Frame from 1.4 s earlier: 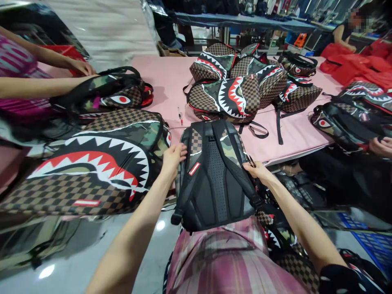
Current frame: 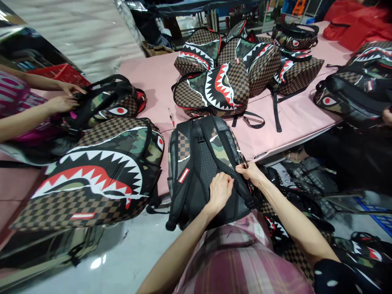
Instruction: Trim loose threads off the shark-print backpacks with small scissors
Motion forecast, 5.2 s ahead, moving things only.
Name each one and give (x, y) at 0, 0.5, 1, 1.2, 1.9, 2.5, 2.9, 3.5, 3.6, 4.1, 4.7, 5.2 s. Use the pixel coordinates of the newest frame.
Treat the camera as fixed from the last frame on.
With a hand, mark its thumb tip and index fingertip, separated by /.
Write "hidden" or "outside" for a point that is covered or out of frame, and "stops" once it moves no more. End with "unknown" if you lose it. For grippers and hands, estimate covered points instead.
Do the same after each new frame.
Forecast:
small thread scissors: (244, 163) (241, 168) (242, 170) (242, 170) (243, 166) (243, 168) (243, 167) (257, 162) (260, 167) (247, 167) (244, 167) (273, 159)
left hand: (232, 180)/(232, 183) (233, 179)/(231, 182) (224, 170)/(220, 168) (224, 171)/(221, 168) (230, 167)/(225, 171) (231, 167)/(226, 171) (231, 167)/(226, 172) (227, 170)/(223, 169) (225, 171)/(220, 163) (241, 168)/(243, 170) (233, 162)/(235, 165) (231, 203)/(239, 198)
right hand: (235, 169)/(238, 171) (242, 172)/(243, 164) (246, 172)/(245, 170) (245, 172)/(245, 169) (245, 169)/(246, 165) (246, 171)/(245, 167) (245, 170)/(244, 166) (260, 165)/(259, 164) (260, 168)/(259, 167) (244, 168)/(245, 173) (243, 169)/(244, 167) (262, 161)/(263, 157)

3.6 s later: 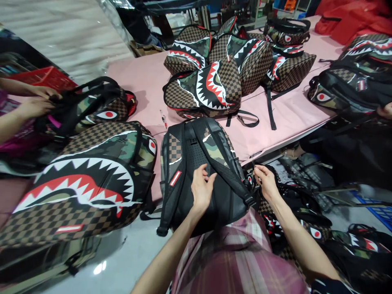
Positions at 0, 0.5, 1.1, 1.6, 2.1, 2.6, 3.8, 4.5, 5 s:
checkered shark-print backpack with black padded back: (201, 175) (201, 173) (200, 173) (198, 173) (197, 176) (197, 176) (200, 153) (196, 149) (202, 161)
small thread scissors: (254, 167) (241, 167) (238, 168) (266, 158) (237, 170) (239, 171) (233, 127) (240, 122) (254, 136)
left hand: (217, 172)/(212, 165) (234, 168)/(236, 170) (226, 163)/(228, 166) (224, 206)/(232, 200) (168, 207)/(174, 197) (162, 207)/(172, 195) (201, 97)/(206, 97) (203, 96)/(202, 101) (203, 100)/(202, 107)
right hand: (254, 168)/(253, 167) (237, 169)/(239, 173) (237, 170)/(238, 167) (255, 161)/(257, 156) (231, 175)/(233, 171) (233, 175)/(235, 171) (226, 133)/(227, 133) (235, 124)/(235, 131) (246, 140)/(243, 144)

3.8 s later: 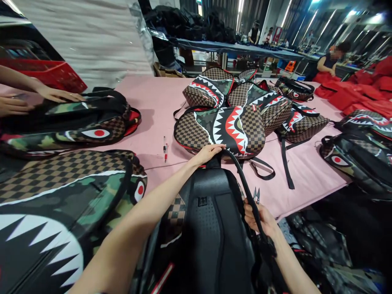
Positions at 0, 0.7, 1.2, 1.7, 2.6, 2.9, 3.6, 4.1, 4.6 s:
checkered shark-print backpack with black padded back: (208, 233) (205, 231) (213, 257) (205, 289) (200, 277) (209, 257) outside outside hidden
small thread scissors: (257, 196) (266, 191) (284, 216) (284, 224) (279, 232) (279, 244) (288, 261) outside hidden
left hand: (222, 148)/(226, 147) (227, 151)/(223, 155) (224, 153)/(219, 157) unknown
right hand: (247, 204)/(247, 202) (261, 194)/(258, 201) (274, 220)/(268, 224) (275, 227)/(271, 234) (270, 239)/(264, 233) (268, 243)/(263, 234) (269, 264)/(271, 241) outside unknown

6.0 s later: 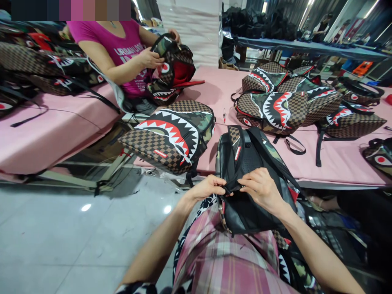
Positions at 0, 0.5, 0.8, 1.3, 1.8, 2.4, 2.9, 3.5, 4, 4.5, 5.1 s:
checkered shark-print backpack with black padded back: (252, 178) (255, 178) (255, 180) (237, 177) (248, 175) (253, 174) (255, 174) stops
small thread scissors: (239, 188) (237, 194) (242, 202) (293, 216) (303, 221) (297, 217) (298, 218) (295, 218) (297, 215) (300, 215) (303, 217)
left hand: (226, 195)/(232, 192) (228, 198)/(232, 198) (221, 191)/(219, 187) (199, 195)/(189, 189) (238, 219)/(239, 201) (242, 213)/(241, 199) (242, 215)/(241, 200) (243, 215)/(241, 201) (243, 215)/(241, 200) (247, 215)/(246, 200) (245, 220)/(246, 202)
right hand: (242, 187)/(239, 183) (241, 192)/(239, 189) (247, 203)/(247, 198) (293, 218)/(291, 218) (295, 214)/(291, 218) (301, 218)/(298, 218) (300, 222)/(297, 219) (299, 222)/(297, 220) (302, 222)/(300, 219) (304, 220)/(302, 217) (307, 220)/(306, 218)

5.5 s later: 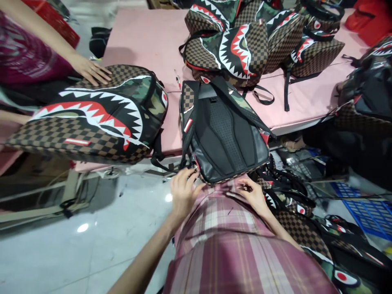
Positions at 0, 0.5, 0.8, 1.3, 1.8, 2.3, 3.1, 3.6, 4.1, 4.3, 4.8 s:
checkered shark-print backpack with black padded back: (225, 132) (220, 131) (220, 131) (218, 133) (217, 132) (219, 131) (220, 132) (224, 133) (221, 141) (213, 146) (211, 140)
small thread scissors: (244, 188) (228, 186) (216, 188) (212, 187) (209, 189) hidden hidden (221, 194) (223, 192) (256, 185) (258, 155)
left hand: (204, 185)/(201, 177) (206, 190)/(210, 191) (201, 185)/(205, 187) (201, 186)/(204, 190) (203, 188)/(205, 195) (202, 189)/(204, 193) (183, 186)/(187, 187) (208, 169)/(212, 169) (204, 173)/(203, 177) (191, 177)/(191, 182) (191, 173)/(188, 168)
right hand: (240, 188)/(239, 183) (225, 189)/(225, 181) (219, 190)/(219, 187) (219, 188)/(217, 183) (215, 188)/(215, 189) (218, 185)/(216, 182) (220, 187)/(221, 183) (220, 189)/(220, 180) (225, 185)/(221, 187) (253, 182)/(248, 182) (256, 154)/(257, 156)

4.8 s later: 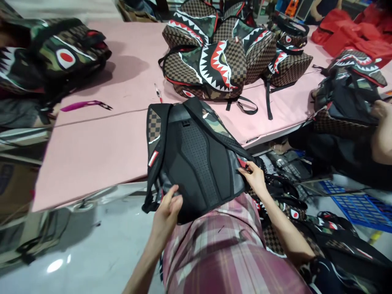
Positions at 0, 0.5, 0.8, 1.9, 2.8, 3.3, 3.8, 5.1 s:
checkered shark-print backpack with black padded back: (196, 159) (200, 161) (199, 161) (188, 160) (182, 161) (191, 161) (198, 162) (199, 165)
small thread scissors: (246, 169) (244, 165) (244, 164) (162, 166) (175, 159) (181, 143) (196, 117) (213, 149)
right hand: (244, 169)/(246, 170) (240, 164)/(245, 171) (240, 163)/(246, 170) (164, 164)/(169, 166) (178, 159)/(178, 156) (177, 145)/(182, 140) (205, 116)/(197, 119) (214, 142)/(204, 141)

